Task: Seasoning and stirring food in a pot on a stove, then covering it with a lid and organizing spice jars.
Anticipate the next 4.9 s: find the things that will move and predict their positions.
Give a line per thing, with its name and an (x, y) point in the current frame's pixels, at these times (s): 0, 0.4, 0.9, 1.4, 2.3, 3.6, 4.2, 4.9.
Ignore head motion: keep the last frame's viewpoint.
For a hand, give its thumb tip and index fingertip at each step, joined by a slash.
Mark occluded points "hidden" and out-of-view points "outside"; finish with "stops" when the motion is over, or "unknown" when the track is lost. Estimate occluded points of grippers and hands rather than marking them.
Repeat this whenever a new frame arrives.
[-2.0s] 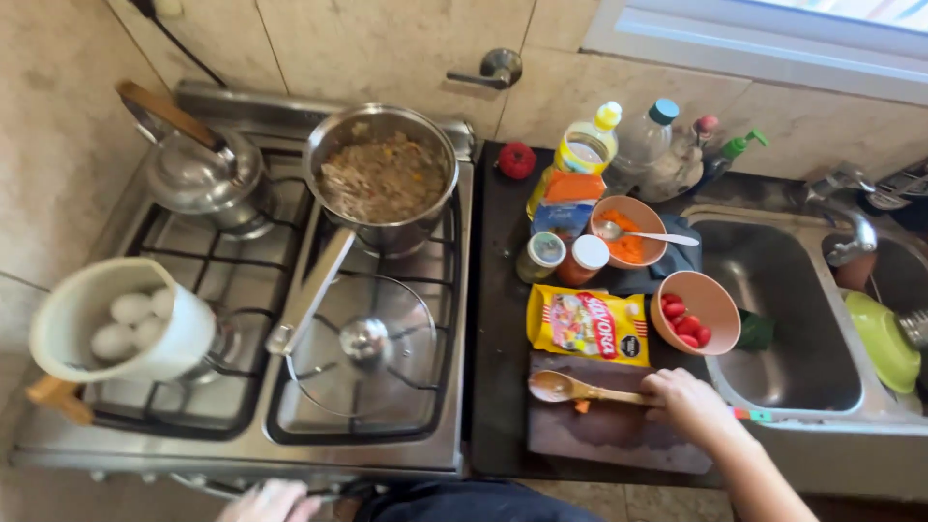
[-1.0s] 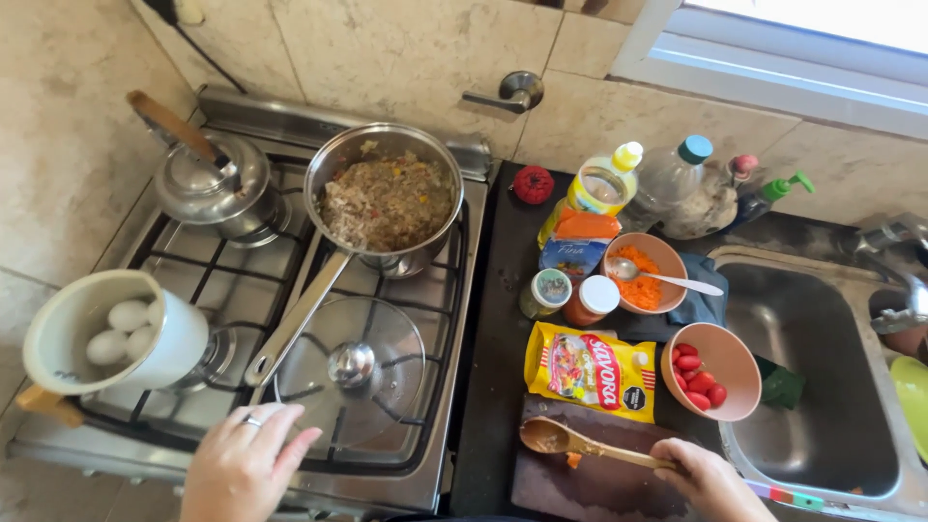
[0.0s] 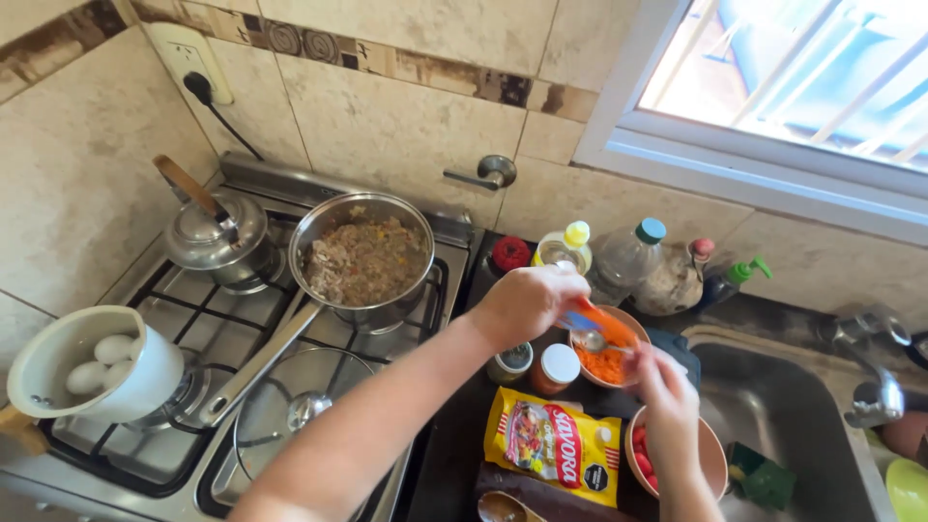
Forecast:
blue and orange salt bag: (594, 322) (506, 284) (403, 203) (401, 196) (384, 180) (422, 211) (425, 208) (437, 229)
left hand: (581, 304)/(581, 304) (388, 238)/(417, 239) (220, 283)/(222, 272) (237, 320)/(237, 311) (245, 353)/(238, 343) (260, 361)/(253, 348) (254, 358)/(248, 348) (265, 362)/(261, 351)
right hand: (646, 357)/(631, 348) (549, 275)/(525, 273) (414, 184)/(414, 178) (403, 164)/(404, 165) (393, 153)/(395, 151) (429, 186)/(438, 181) (436, 184)/(441, 188) (462, 204)/(463, 205)

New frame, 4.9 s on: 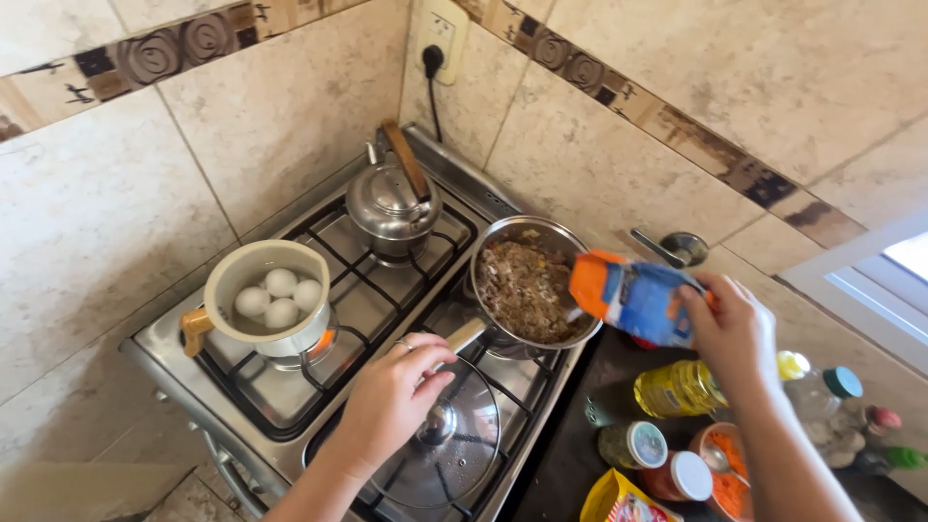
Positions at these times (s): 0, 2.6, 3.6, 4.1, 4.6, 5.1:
wooden spoon with colorful striped handle: hidden (700, 458) (681, 300) (659, 284) (666, 302) (652, 281)
blue and orange salt bag: (635, 299) hidden (654, 414) stops
left hand: (447, 376)/(449, 364) (547, 390)/(555, 342) (451, 360)/(434, 328) (453, 355)/(447, 319) stops
right hand: (686, 291)/(681, 290) outside/(773, 517) (650, 316)/(620, 311) (613, 292)/(607, 280) (614, 301)/(593, 289) (606, 282)/(604, 273)

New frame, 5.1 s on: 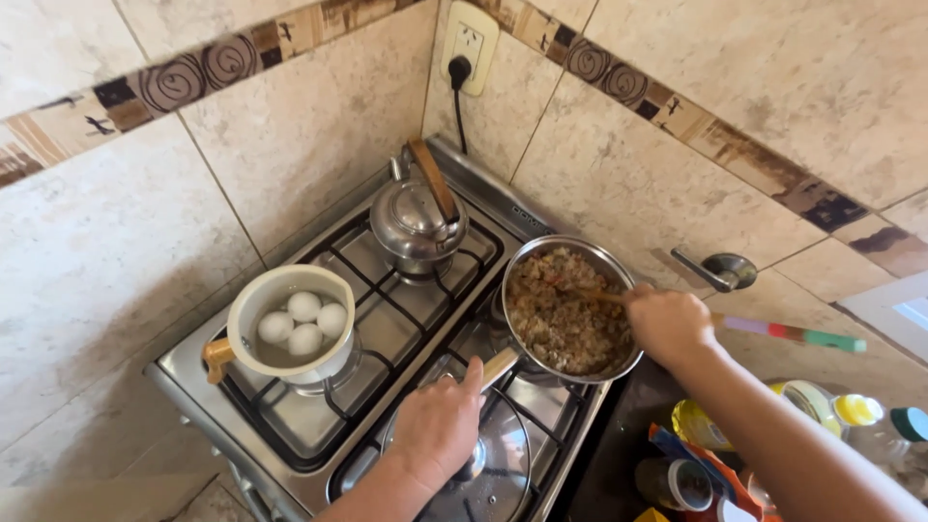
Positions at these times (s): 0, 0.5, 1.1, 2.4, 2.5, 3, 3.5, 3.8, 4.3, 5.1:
wooden spoon with colorful striped handle: (699, 316) (708, 358) (708, 354) (715, 307) (687, 317) (632, 195) (738, 332) (680, 304) (719, 365) (712, 357)
right hand: (647, 315)/(644, 305) (643, 361)/(614, 349) (631, 341)/(628, 338) (648, 313)/(628, 291) (628, 318)/(613, 307) (576, 269)/(581, 260) (678, 343)/(674, 345) (610, 312)/(613, 304) (637, 363)/(619, 348) (646, 365)/(615, 350)

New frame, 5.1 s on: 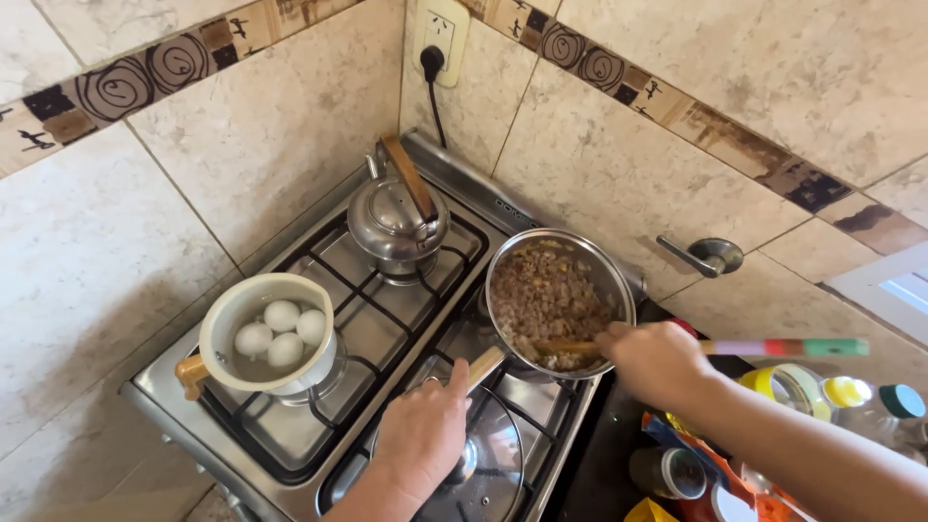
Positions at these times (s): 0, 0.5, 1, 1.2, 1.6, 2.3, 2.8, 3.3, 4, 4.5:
wooden spoon with colorful striped handle: (702, 347) (723, 313) (691, 293) (711, 330) (701, 308) (712, 303) (719, 343) (720, 379) stops
glass jar of red paprika: (716, 506) (716, 506) (716, 506) (716, 506) (716, 506) (716, 506) (716, 506) (716, 506) outside outside
white jar lid: (734, 505) (734, 505) (734, 505) (734, 505) (734, 505) (734, 505) (734, 505) (734, 505) outside hidden
left hand: (473, 402)/(465, 362) (468, 398)/(462, 357) (471, 397)/(464, 359) (473, 398)/(464, 359) (470, 400)/(464, 360) (465, 395)/(458, 355) (474, 401)/(463, 360) (507, 430)/(505, 359) outside outside
right hand: (636, 357)/(605, 343) (650, 334)/(635, 343) (626, 299)/(619, 293) (636, 334)/(624, 329) (637, 315)/(626, 310) (643, 305)/(640, 315) (654, 360)/(655, 370) outside outside outside

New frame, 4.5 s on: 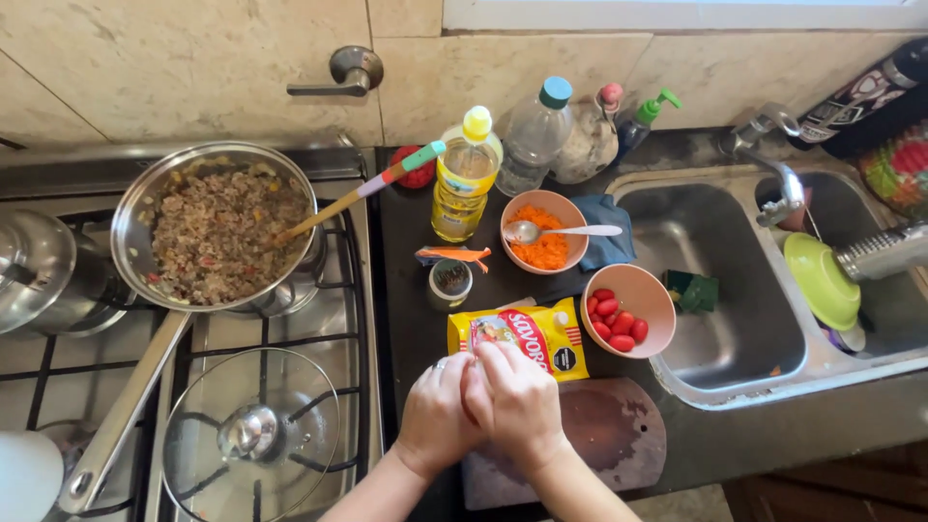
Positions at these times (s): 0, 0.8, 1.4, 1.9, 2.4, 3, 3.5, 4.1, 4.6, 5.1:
glass jar of red paprika: (476, 394) (408, 363) (240, 339) (171, 219) (144, 219) (132, 228) (182, 259) (156, 272) (129, 272) (189, 261)
small blue spice spoon: hidden (390, 369) (235, 329) (207, 232) (182, 145) (229, 199) (117, 269) (177, 260) (196, 214) (179, 262)
left hand: (475, 377)/(474, 360) (409, 401)/(382, 341) (210, 369)/(166, 317) (148, 262)/(84, 197) (138, 261)/(58, 214) (125, 264)/(37, 227) (155, 296)/(86, 244) (144, 309)/(73, 245) (129, 305)/(46, 255) (164, 298)/(106, 236)
right hand: (473, 368)/(475, 348) (443, 384)/(416, 374) (245, 358)/(269, 356) (214, 199)/(212, 202) (223, 138)/(221, 142) (261, 194)/(262, 195) (150, 261)/(143, 266) (216, 239)/(216, 246) (236, 209)/(230, 208) (200, 255)/(197, 259)

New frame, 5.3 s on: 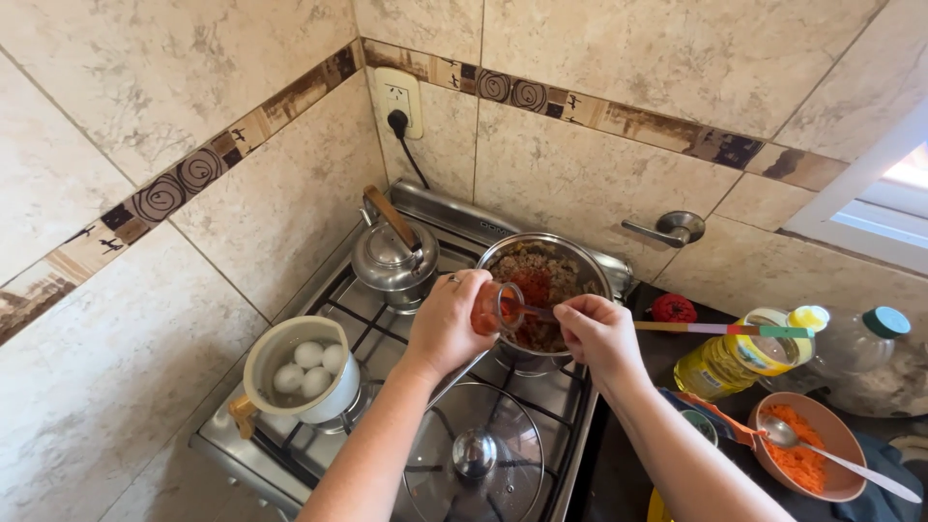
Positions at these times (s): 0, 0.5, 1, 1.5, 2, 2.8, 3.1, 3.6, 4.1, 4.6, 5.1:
glass jar of red paprika: (496, 309) (459, 300) (533, 329) (697, 490) outside outside (739, 468) (710, 457) (728, 445) stops
white jar lid: hidden hidden hidden outside outside outside (757, 463) (720, 452) (733, 437) (743, 442) (743, 442)
small blue spice spoon: (535, 310) (568, 272) (555, 332) (720, 499) hidden hidden hidden hidden hidden hidden hidden
glass jar of green herbs: (696, 429) (696, 429) (696, 429) (696, 429) (696, 429) (696, 429) (680, 440) (667, 410) (678, 438) (645, 521) (645, 511)
translucent herb jar lid: (699, 428) (699, 428) (699, 428) (699, 428) (699, 428) (699, 428) (693, 437) (675, 408) (692, 438) (661, 521) hidden
left hand: (492, 330)/(490, 281) (463, 332)/(448, 282) (533, 358)/(525, 307) outside/(723, 467) outside outside/(826, 520) (687, 467)/(660, 423) (690, 448)/(665, 391) (700, 484)/(690, 421) outside/(658, 508) outside/(642, 486)
right hand: (559, 309)/(556, 310) (607, 276)/(606, 279) (605, 339)/(608, 338) outside outside outside (722, 471)/(768, 433) (689, 466)/(739, 421) (711, 458)/(779, 421) (653, 509)/(665, 482) (715, 505)/(733, 493)

